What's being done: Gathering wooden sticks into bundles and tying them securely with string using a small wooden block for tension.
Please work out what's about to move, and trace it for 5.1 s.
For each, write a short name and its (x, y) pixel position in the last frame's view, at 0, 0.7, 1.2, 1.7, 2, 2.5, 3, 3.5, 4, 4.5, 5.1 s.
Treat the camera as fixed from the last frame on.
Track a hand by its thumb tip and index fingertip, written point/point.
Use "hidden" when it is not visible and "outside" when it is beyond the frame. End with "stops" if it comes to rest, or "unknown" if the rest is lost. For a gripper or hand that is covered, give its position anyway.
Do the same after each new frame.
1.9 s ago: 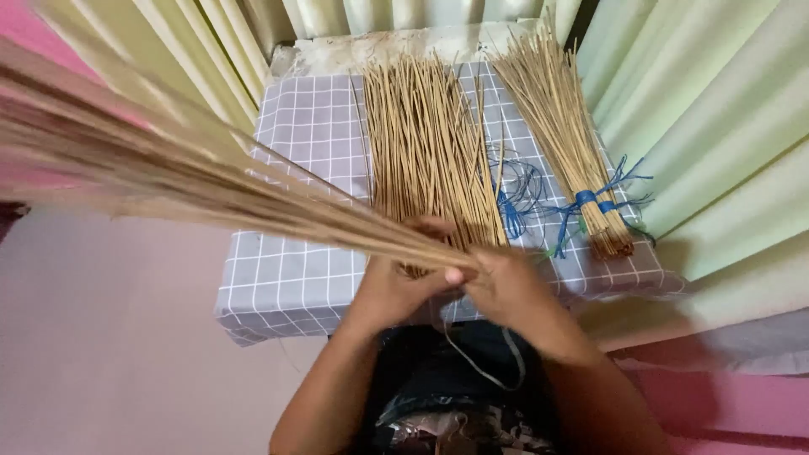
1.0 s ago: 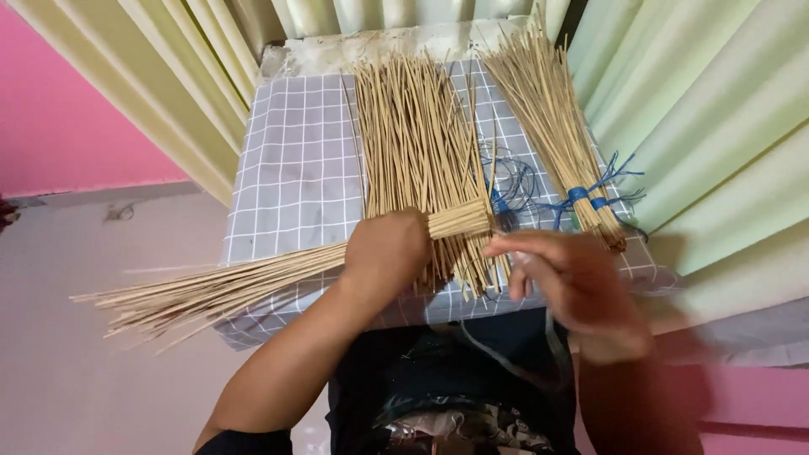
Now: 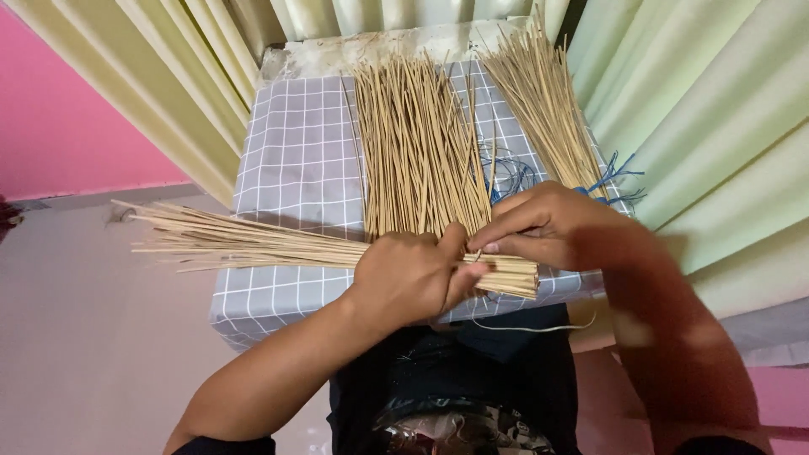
bundle of wooden sticks: (335, 253) (289, 235) (273, 207) (284, 210) (303, 225) (269, 211) (212, 161) (228, 184) (252, 182) (283, 214) (266, 225)
pale tying string: (518, 329) (467, 256) (442, 269) (436, 286) (468, 226) (459, 222) (380, 194) (437, 175) (416, 176) (466, 230) (457, 241)
single long wooden stick: hidden hidden hidden hidden hidden hidden (439, 311) (468, 313) stops
left hand: (483, 270)/(448, 249) (450, 226)/(417, 226) (438, 178)/(409, 202) (438, 185)/(418, 202) (456, 229)/(434, 233) (451, 209)/(419, 219) (322, 66)/(337, 123) (412, 184)/(368, 200) (390, 142)/(377, 165) (464, 219)/(430, 223) (450, 220)/(418, 228)
right hand: (494, 246)/(469, 254) (529, 284)/(523, 293) (466, 357)/(461, 348) (458, 358)/(437, 327) (497, 150)/(478, 158) (500, 155)/(508, 155) (442, 327)/(428, 302) (534, 94)/(517, 101) (459, 253)/(454, 257) (506, 172)/(489, 173) (484, 266)/(463, 256)

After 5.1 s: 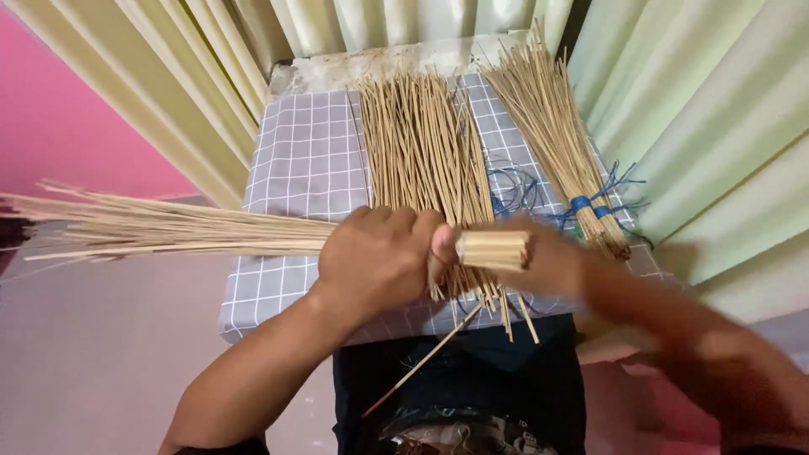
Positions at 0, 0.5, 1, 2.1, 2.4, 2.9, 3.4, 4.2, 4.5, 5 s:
bundle of wooden sticks: (272, 235) (276, 235) (284, 237) (412, 192) (424, 179) (460, 166) (450, 178) (445, 187) (441, 189) (440, 193)
pale tying string: (460, 248) (464, 259) (459, 256) (521, 244) (537, 241) (522, 259) (474, 262) (476, 260) (467, 268) (465, 276)
left hand: (452, 228)/(420, 236) (446, 250)/(426, 243) (444, 247)/(425, 241) (519, 254)/(500, 257) (545, 253)/(522, 254) (515, 275)/(517, 257) (465, 252)/(473, 238) (471, 267)/(476, 256) (466, 267)/(468, 264) (457, 282)/(464, 283)
right hand: (488, 273)/(466, 263) (497, 181)/(470, 173) (498, 219)/(496, 235) (499, 266)/(488, 274) (518, 269)/(501, 272) (523, 269)/(515, 265) (494, 267)/(483, 260) (474, 254)/(480, 243) (467, 273)/(464, 263) (474, 275)/(470, 275)

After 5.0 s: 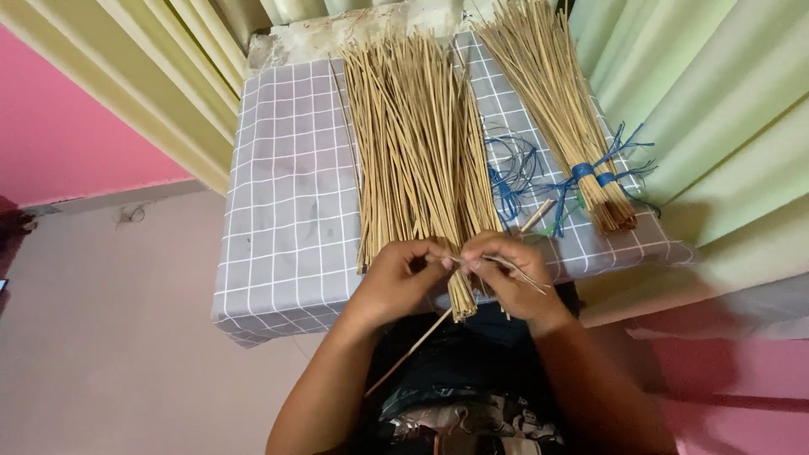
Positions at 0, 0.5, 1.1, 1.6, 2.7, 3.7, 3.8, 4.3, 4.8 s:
bundle of wooden sticks: (427, 174) (426, 174) (429, 177) (428, 177) (409, 177) (408, 176) (409, 176) (416, 177) (416, 178)
pale tying string: (458, 260) (459, 276) (463, 273) (462, 271) (431, 266) (425, 267) (426, 265) (436, 262) (436, 263)
left hand: (449, 267)/(456, 268) (457, 278)/(455, 280) (456, 266)/(460, 253) (458, 263)/(460, 251) (425, 248)/(420, 241) (386, 247)/(393, 247) (378, 246)/(384, 244) (437, 268)/(440, 261) (435, 264)/(439, 259)
right hand: (467, 259)/(463, 259) (471, 273)/(463, 282) (473, 260)/(463, 264) (471, 259)/(461, 261) (460, 272)/(453, 258) (454, 244)/(442, 238) (458, 238)/(445, 230) (443, 243)/(437, 236) (438, 255)/(429, 248)

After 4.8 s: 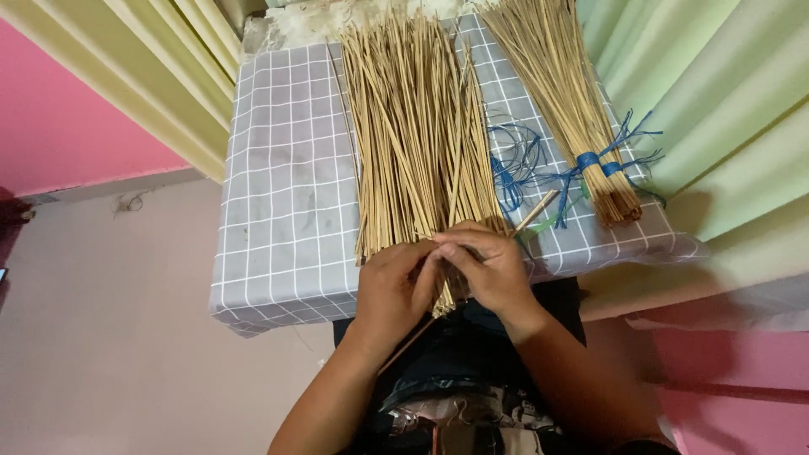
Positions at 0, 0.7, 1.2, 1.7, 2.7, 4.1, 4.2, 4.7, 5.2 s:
bundle of wooden sticks: (420, 167) (424, 171) (425, 169) (437, 164) (554, 105) (500, 122) (498, 120) (511, 127) (510, 127)
pale tying string: (439, 255) (438, 256) (445, 252) (464, 235) hidden (540, 188) (538, 186) (548, 194) (547, 193)
single long wooden stick: (434, 318) (434, 318) (434, 318) (434, 318) (517, 312) hidden hidden hidden hidden
small bunch of wooden sticks: hidden hidden hidden hidden hidden (360, 166) (360, 166) (357, 160) (343, 158)
left hand: (438, 256)/(442, 251) (422, 256)/(440, 228) (425, 252)/(433, 247) (439, 247)/(444, 247) (418, 362)/(422, 367) (378, 188)/(364, 188) (373, 189)/(366, 189) (365, 191)/(368, 197) (348, 184)/(356, 185)
right hand: (441, 246)/(432, 239) (451, 261)/(434, 252) (463, 252)/(458, 251) (494, 244)/(473, 210) (596, 189)/(575, 148) (533, 190)/(536, 176) (535, 187)/(538, 173) (536, 192)/(538, 178) (537, 194)/(539, 181)

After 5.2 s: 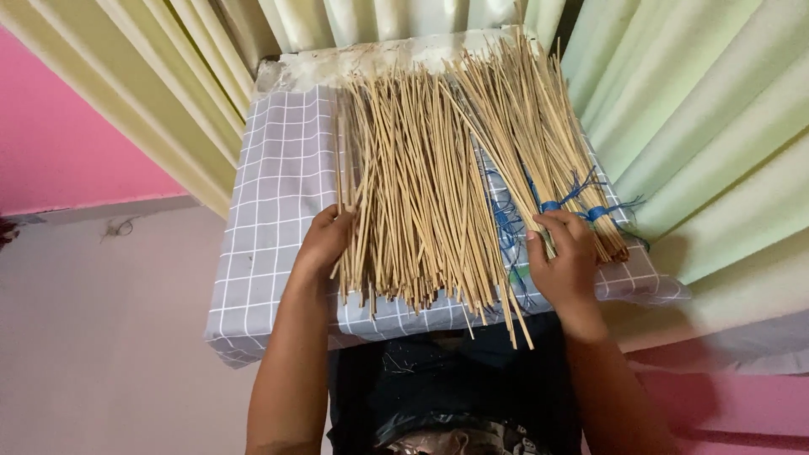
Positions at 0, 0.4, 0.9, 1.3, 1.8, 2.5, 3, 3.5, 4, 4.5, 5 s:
bundle of wooden sticks: (508, 171) (508, 175) (507, 170) (506, 169) (515, 169) (518, 184) stops
pale tying string: (541, 233) (543, 237) (542, 233) (542, 232) (551, 231) (548, 248) stops
small bunch of wooden sticks: (348, 190) (352, 195) (333, 182) (275, 142) (280, 129) (355, 200) (419, 182) (406, 170) (481, 182) (495, 189) (506, 194)
left hand: (351, 215)/(358, 215) (358, 221)/(366, 226) (344, 209)/(346, 210) (298, 186)/(307, 192) (326, 212)/(337, 216) (426, 285)/(449, 273) (443, 284)/(465, 294) (412, 269)/(432, 278) (453, 282)/(465, 296) (459, 291)/(462, 290) (464, 292)/(469, 299)
right hand: (530, 232)/(532, 220) (533, 234)/(534, 222) (532, 235)/(534, 222) (532, 235)/(533, 223) (542, 229)/(546, 214) (431, 329)/(413, 317) (448, 322)/(450, 339) (515, 281)/(513, 241) (470, 268)/(466, 263) (476, 270)/(473, 269) (482, 266)/(473, 265)

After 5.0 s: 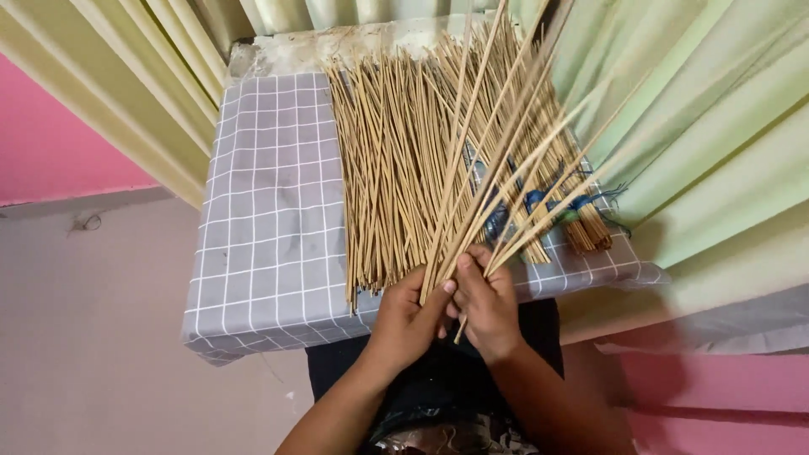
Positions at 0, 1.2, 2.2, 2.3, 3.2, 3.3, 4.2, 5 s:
small bunch of wooden sticks: (487, 183) (503, 173) (535, 190) (548, 191) (554, 178) (554, 191) (572, 175) (549, 126)
left hand: (448, 284)/(453, 291) (427, 274)/(437, 296) (448, 296)/(452, 287) (436, 286)/(443, 299) (440, 290)/(453, 290) (441, 290)/(440, 308) (490, 345)/(469, 314) (377, 227)/(355, 239)
right hand: (465, 257)/(457, 256) (488, 251)/(472, 241) (479, 263)/(467, 264) (489, 256)/(470, 264) (489, 255)/(478, 253) (504, 245)/(484, 251) (488, 258)/(487, 270) (495, 221)/(498, 258)

